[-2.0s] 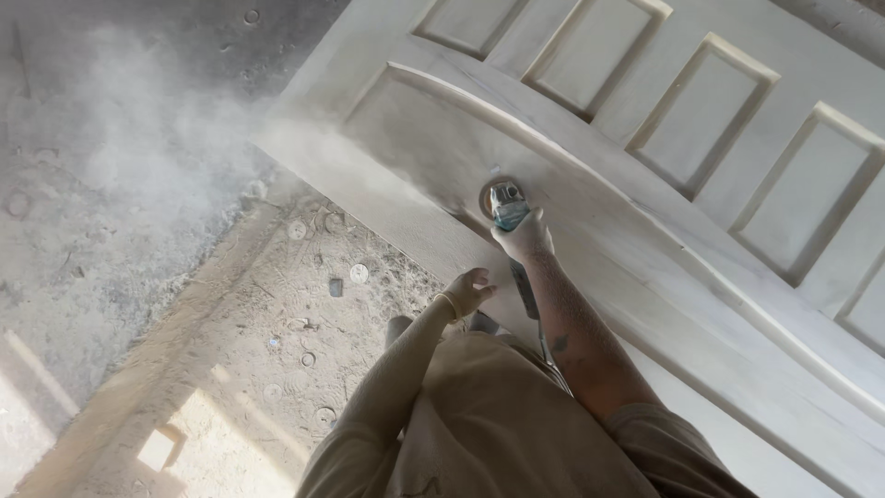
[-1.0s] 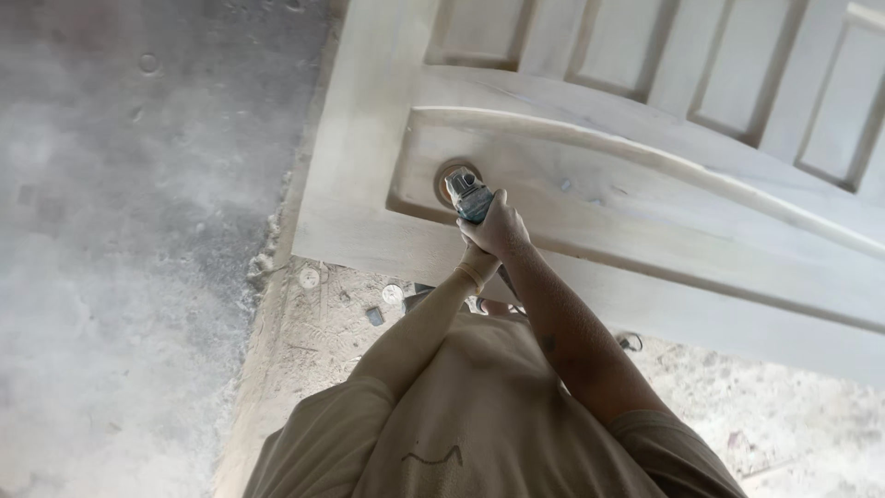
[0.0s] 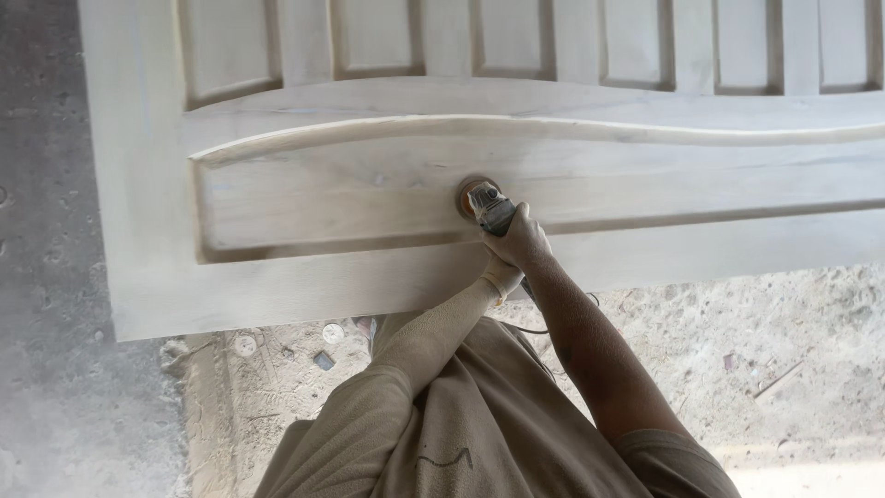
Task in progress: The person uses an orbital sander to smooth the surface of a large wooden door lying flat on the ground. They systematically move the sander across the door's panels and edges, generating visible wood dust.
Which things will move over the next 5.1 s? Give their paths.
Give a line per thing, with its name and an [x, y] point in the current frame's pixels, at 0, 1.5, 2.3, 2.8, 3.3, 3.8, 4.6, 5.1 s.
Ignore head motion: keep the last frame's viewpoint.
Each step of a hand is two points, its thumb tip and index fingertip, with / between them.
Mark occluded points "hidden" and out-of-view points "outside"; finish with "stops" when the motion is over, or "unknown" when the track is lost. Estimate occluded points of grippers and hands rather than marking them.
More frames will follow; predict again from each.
corded handheld disc sander: [496, 216] [334, 197] [473, 198] [551, 215] [554, 211] [418, 186] [346, 187] [448, 190]
left hand: [539, 250]/[529, 224] [384, 221]/[353, 204] [514, 240]/[487, 217] [591, 256]/[564, 228] [566, 271]/[540, 229] [452, 231]/[419, 206] [397, 215]/[369, 192] [406, 225]/[398, 219]
right hand: [485, 233]/[516, 215] [323, 218]/[353, 194] [460, 219]/[492, 201] [538, 233]/[573, 220] [532, 219]/[568, 225] [398, 204]/[438, 192] [333, 212]/[363, 185] [435, 211]/[466, 190]

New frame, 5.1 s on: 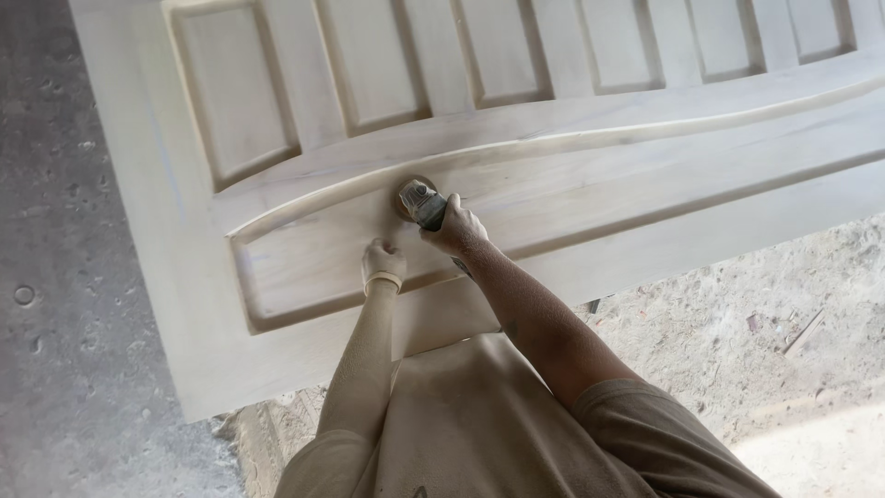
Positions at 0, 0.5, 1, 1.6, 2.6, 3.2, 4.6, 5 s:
corded handheld disc sander: [431, 212] [537, 182] [643, 155] [683, 156] [619, 171] [725, 150] [685, 170] [742, 170]
left hand: [398, 251]/[390, 245] [457, 222]/[388, 218] [453, 218]/[376, 222] [448, 213]/[373, 215] [530, 230]/[475, 198] [559, 247]/[504, 211] [542, 218]/[490, 203] [600, 214]/[546, 189]
right hand: [423, 234]/[449, 208] [526, 202]/[554, 183] [626, 172]/[660, 158] [658, 169]/[696, 173] [606, 194]/[634, 176] [712, 169]/[740, 154] [677, 192]/[699, 171] [734, 185]/[760, 169]

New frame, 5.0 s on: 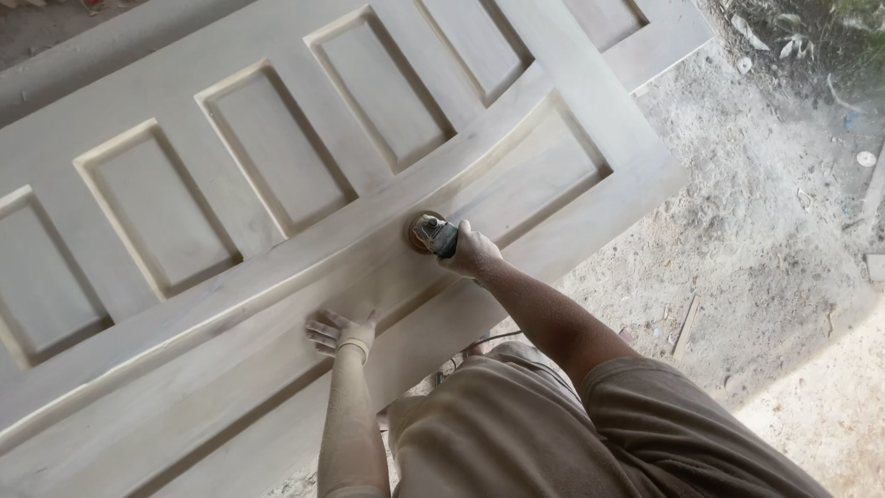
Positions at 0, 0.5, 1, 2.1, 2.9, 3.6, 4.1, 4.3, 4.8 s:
corded handheld disc sander: [444, 241] [490, 199] [551, 162] [560, 173] [539, 167] [537, 174] [514, 194] [526, 168] [552, 171]
left hand: [376, 309]/[315, 308] [402, 287]/[335, 285] [404, 287]/[336, 285] [404, 286]/[337, 284] [393, 297]/[325, 297] [392, 294]/[325, 296] [390, 292]/[320, 292] [388, 291]/[318, 291] [381, 286]/[310, 287]
right hand: [441, 258]/[461, 232] [484, 221]/[510, 200] [537, 179]/[569, 165] [544, 192]/[575, 182] [522, 184]/[552, 176] [525, 189]/[554, 180] [509, 210]/[534, 198] [515, 182]/[543, 172] [535, 184]/[570, 174]

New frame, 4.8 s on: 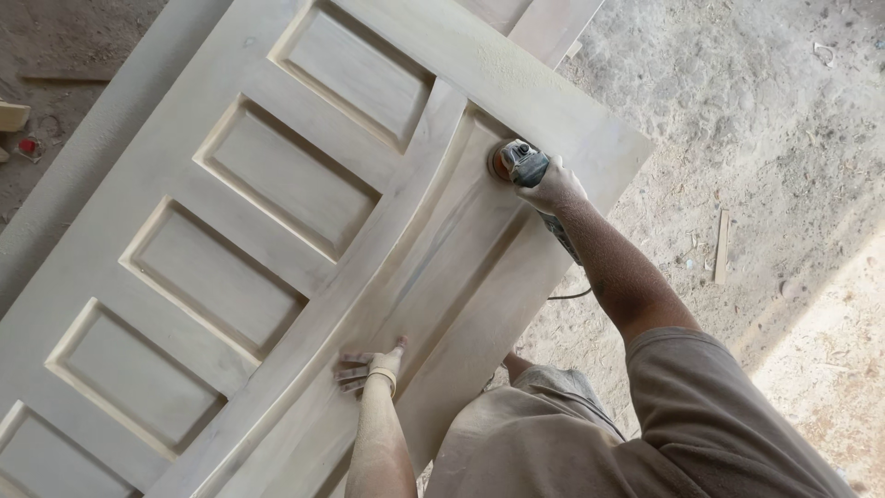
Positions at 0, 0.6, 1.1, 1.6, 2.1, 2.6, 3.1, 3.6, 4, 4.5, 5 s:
corded handheld disc sander: [530, 169] [489, 221] [430, 270] [390, 307] [466, 234] [527, 156] [531, 163] [480, 215] [386, 303] [420, 257] [511, 120]
left hand: [405, 333]/[339, 356] [392, 327]/[344, 320] [362, 366]/[329, 359] [348, 366]/[318, 369] [415, 348]/[389, 333] [423, 330]/[395, 318] [448, 328]/[421, 311] [396, 345]/[367, 339] [351, 372]/[328, 378] [382, 351]/[358, 348] [391, 324]/[370, 321]
right hand: [516, 190]/[550, 164] [485, 246]/[507, 218] [431, 291]/[448, 259] [403, 328]/[411, 294] [466, 258]/[486, 229] [519, 183]/[547, 159] [527, 187]/[551, 161] [478, 241]/[499, 212] [401, 319]/[405, 288] [427, 277]/[437, 247] [506, 144]/[531, 115]

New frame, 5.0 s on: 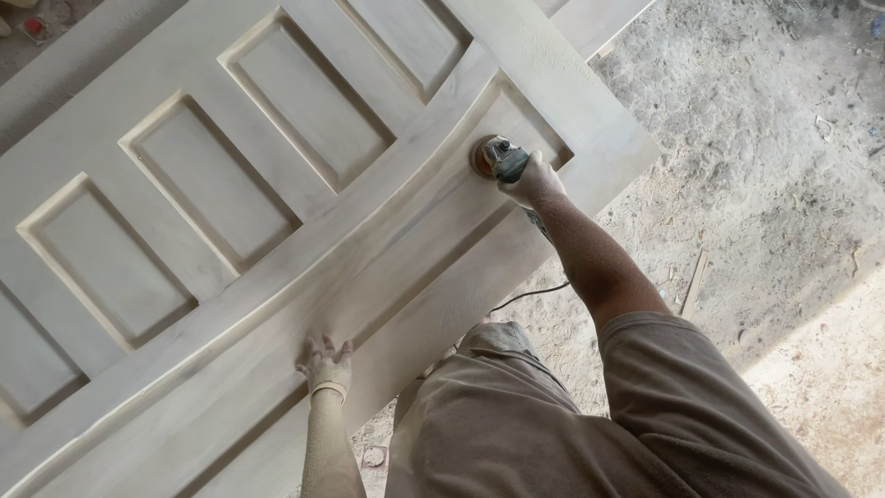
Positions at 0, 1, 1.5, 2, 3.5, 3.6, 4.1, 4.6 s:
corded handheld disc sander: [510, 166] [496, 203] [401, 305] [359, 322] [405, 314] [392, 333] [308, 436] outside
left hand: [349, 342]/[326, 334] [434, 302]/[407, 295] [357, 383]/[333, 384] [329, 407]/[306, 405] [340, 397]/[318, 399] [328, 418]/[305, 420] outside outside
right hand: [502, 188]/[529, 166] [494, 222]/[512, 191] [412, 329]/[415, 291] [366, 345]/[375, 308] [414, 336]/[416, 295] [401, 356]/[402, 314] [318, 460]/[316, 414] outside

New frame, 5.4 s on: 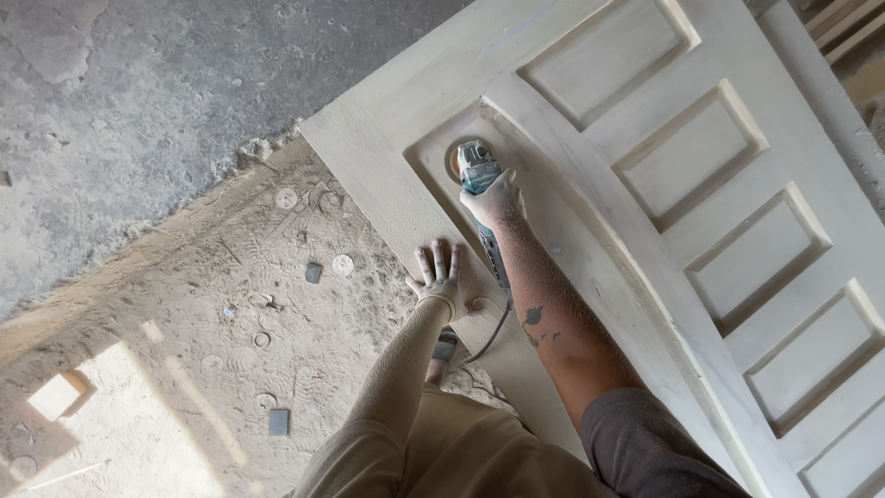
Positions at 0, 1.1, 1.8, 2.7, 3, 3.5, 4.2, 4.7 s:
corded handheld disc sander: [480, 176] [564, 289] [650, 468] outside outside outside [654, 478] [592, 346]
left hand: [481, 314]/[456, 245] [491, 326]/[465, 247] [567, 377]/[576, 326] [575, 390]/[598, 333] [575, 396]/[598, 334] [575, 402]/[598, 337] [584, 371]/[605, 336] [436, 213]/[431, 162]
right hand: [463, 194]/[502, 176] [543, 307]/[584, 296] [630, 471]/[651, 483] outside outside outside [640, 471]/[661, 489] [572, 354]/[606, 364]

